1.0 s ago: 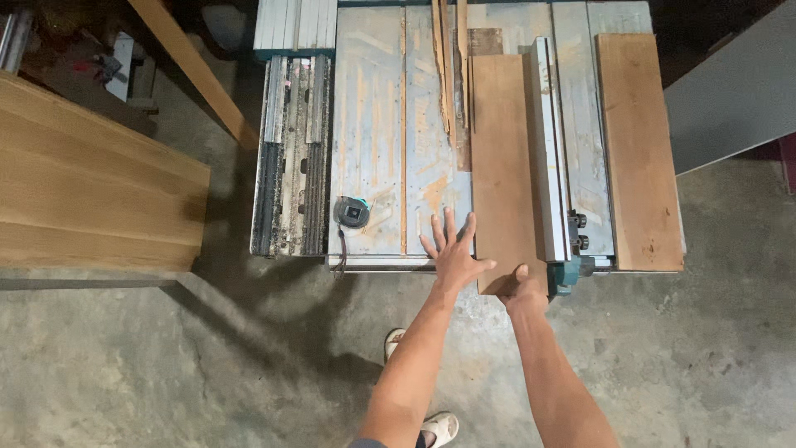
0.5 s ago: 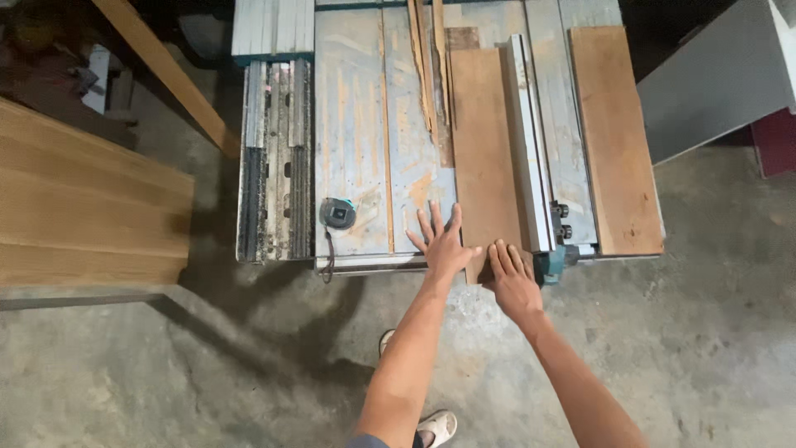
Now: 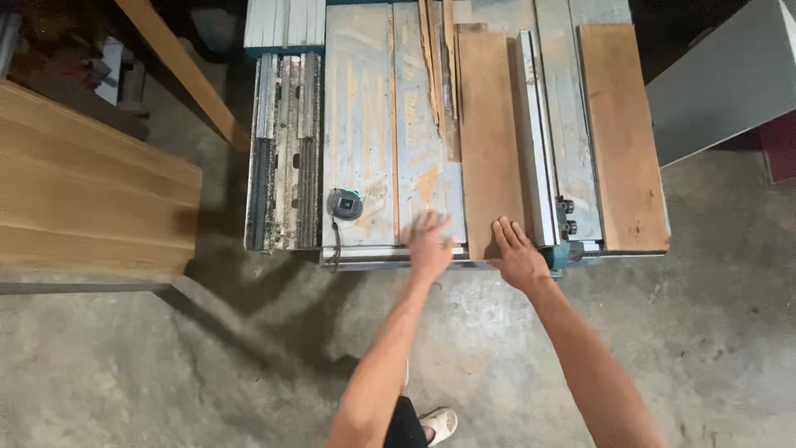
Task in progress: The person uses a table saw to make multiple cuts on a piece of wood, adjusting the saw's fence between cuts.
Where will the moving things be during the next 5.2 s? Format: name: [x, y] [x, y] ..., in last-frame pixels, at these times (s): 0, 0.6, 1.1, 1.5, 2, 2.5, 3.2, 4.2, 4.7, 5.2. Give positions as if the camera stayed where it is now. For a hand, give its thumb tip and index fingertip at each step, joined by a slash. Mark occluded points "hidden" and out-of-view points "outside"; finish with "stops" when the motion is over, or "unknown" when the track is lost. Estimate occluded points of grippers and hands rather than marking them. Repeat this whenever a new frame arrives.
brown wooden board: [493, 146] [489, 125] [486, 106] [487, 94] [489, 77] [486, 64] [484, 42] outside outside outside
bunch of thin wood strips: [438, 62] [438, 62] [438, 62] [438, 62] [438, 62] [438, 62] [438, 62] [438, 62] [438, 62] [424, 43]
left hand: [455, 239]/[453, 213] [359, 225]/[357, 193] [367, 230]/[358, 195] [371, 234]/[358, 195] [379, 239]/[358, 193] [378, 241]/[356, 195] [380, 243]/[357, 197] [381, 247]/[355, 200] stops
right hand: [492, 270]/[494, 226] [495, 248]/[494, 206] [494, 231]/[493, 189] [492, 214]/[491, 173] [488, 183]/[487, 142] [486, 164]/[485, 122] [485, 140]/[484, 100] [483, 74]/[478, 34] [465, 47]/[483, 20] [442, 43]/[484, 13]

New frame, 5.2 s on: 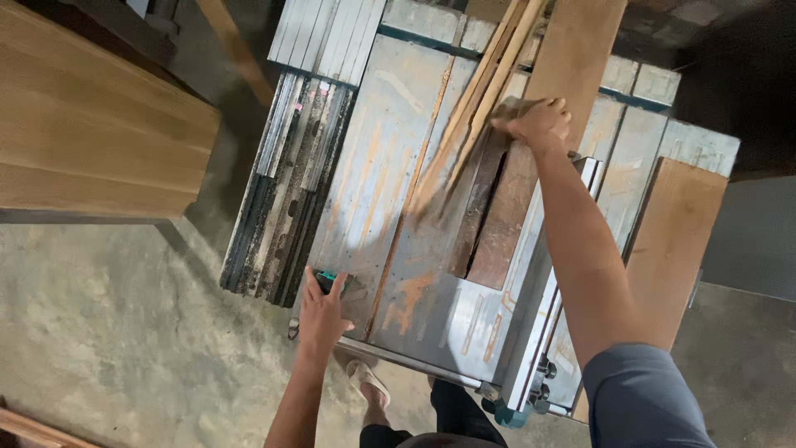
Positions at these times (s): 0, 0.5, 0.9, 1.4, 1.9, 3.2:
brown wooden board: [578, 47] [578, 53] [656, 133] [668, 336] [638, 331] [638, 331]
black and teal tape measure: [326, 281] [327, 281] [325, 280] [360, 367] outside outside
left hand: [353, 330]/[342, 275] [356, 328]/[344, 274] [352, 326]/[340, 273] [378, 382]/[365, 363] outside outside
right hand: [493, 128]/[557, 104] [579, 92]/[598, 106] [685, 210]/[674, 246] [657, 406]/[665, 413] outside/[429, 433] [344, 308]/[346, 298]

